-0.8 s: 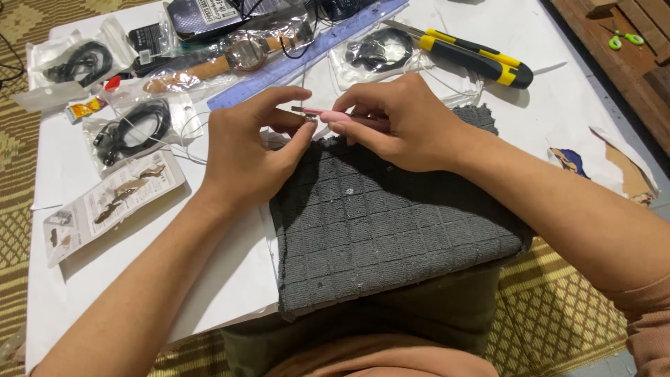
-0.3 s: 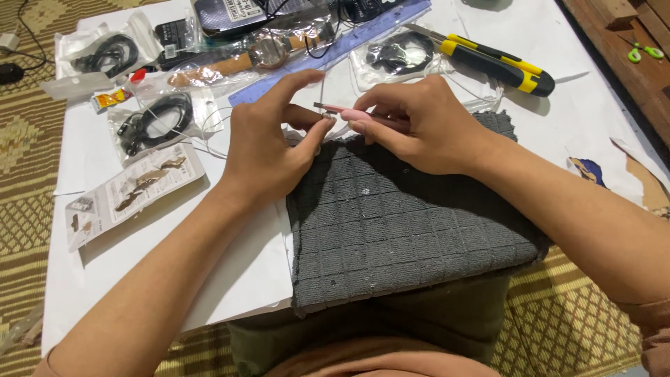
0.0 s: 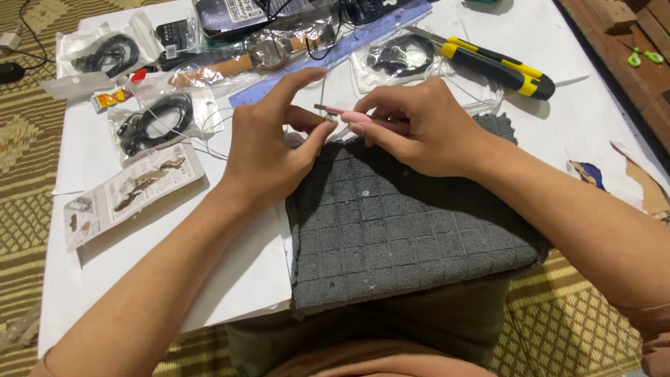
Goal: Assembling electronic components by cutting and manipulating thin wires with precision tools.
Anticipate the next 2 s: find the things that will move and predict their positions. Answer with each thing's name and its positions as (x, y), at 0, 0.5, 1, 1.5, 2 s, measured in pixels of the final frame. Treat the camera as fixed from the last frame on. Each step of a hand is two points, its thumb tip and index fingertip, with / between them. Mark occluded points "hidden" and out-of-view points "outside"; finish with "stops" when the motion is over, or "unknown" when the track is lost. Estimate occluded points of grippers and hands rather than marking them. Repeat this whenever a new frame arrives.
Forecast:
left hand: (328, 128)/(324, 69) (327, 131)/(322, 61) (332, 132)/(330, 71) (331, 129)/(333, 93) (337, 124)/(331, 113)
right hand: (354, 127)/(351, 123) (353, 127)/(353, 125) (354, 129)/(352, 126) (359, 127)/(352, 103) (356, 123)/(350, 122)

